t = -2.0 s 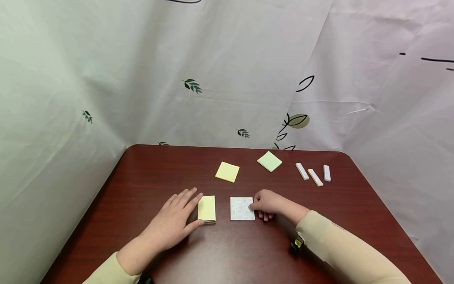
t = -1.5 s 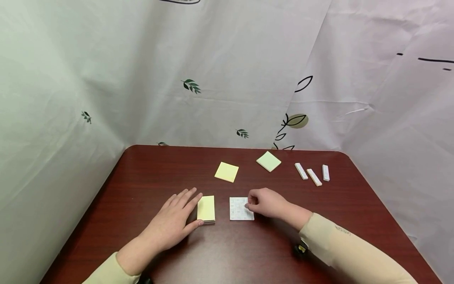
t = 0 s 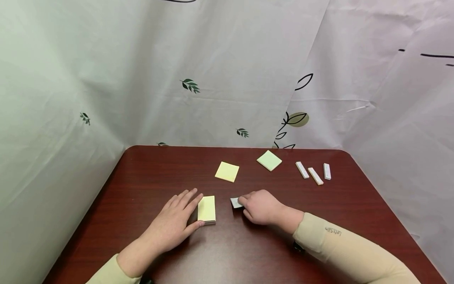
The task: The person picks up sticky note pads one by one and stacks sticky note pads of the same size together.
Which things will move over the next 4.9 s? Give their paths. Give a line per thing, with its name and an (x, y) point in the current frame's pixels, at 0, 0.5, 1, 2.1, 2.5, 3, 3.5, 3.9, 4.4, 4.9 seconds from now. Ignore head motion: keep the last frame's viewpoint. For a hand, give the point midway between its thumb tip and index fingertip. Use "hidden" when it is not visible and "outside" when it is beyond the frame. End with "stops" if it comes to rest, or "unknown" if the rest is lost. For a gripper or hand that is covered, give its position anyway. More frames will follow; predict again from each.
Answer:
right hand: (243, 208) (246, 197) (247, 199) (246, 217) (247, 215) (248, 213) (253, 200) (269, 194) (272, 198) (270, 200)

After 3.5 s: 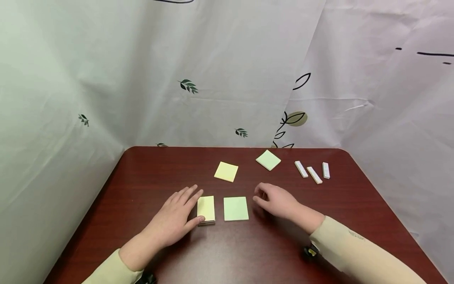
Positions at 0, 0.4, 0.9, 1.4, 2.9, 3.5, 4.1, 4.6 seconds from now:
right hand: (252, 200) (268, 193) (271, 197) (268, 200) (242, 181) (229, 171) stops

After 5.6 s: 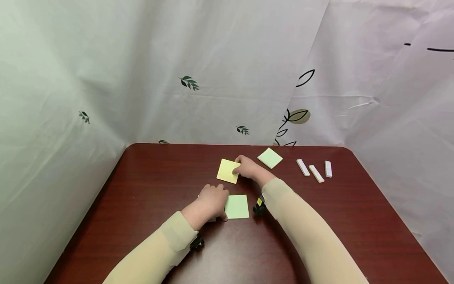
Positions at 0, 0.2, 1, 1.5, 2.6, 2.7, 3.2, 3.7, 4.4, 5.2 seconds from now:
yellow square sticky note pad: (228, 171) (228, 172) (259, 187) (265, 203) (264, 204) (265, 204) (265, 204) (265, 204) (266, 198) (264, 207)
right hand: (230, 169) (232, 166) (263, 180) (268, 198) (266, 206) (266, 206) (265, 207) (265, 209) (267, 197) (271, 214)

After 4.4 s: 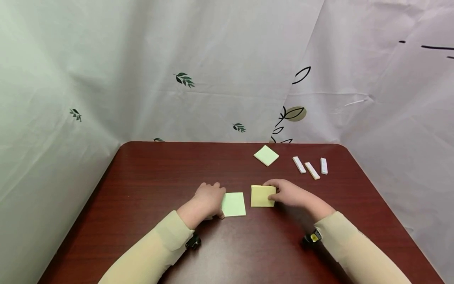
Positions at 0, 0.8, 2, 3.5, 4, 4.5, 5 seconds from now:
yellow square sticky note pad: (263, 196) (261, 205) (260, 207) (261, 206) (259, 201) (243, 203) (239, 204)
right hand: (264, 195) (268, 211) (264, 206) (267, 203) (265, 198) (247, 198) (240, 203)

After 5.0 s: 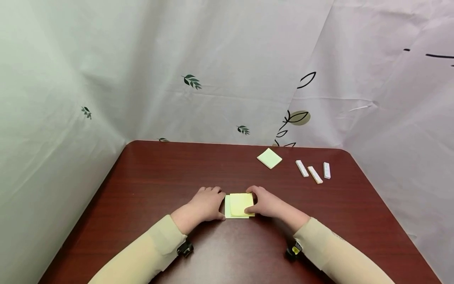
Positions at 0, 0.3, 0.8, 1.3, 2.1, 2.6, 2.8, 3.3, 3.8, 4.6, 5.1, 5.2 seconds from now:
right hand: (243, 204) (242, 204) (238, 206) (237, 206) (238, 205) (239, 205) (239, 205) (239, 205) (241, 200) (258, 188) (260, 174) (261, 169)

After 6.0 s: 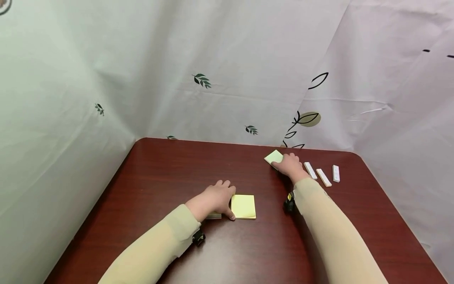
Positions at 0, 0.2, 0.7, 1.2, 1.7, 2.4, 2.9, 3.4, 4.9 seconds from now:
green square sticky note pad: (277, 159) (277, 160) (278, 165) (276, 164) (274, 180) (275, 207) stops
right hand: (277, 161) (277, 163) (279, 164) (277, 163) (274, 176) (272, 205) (271, 205) (272, 199) (266, 214)

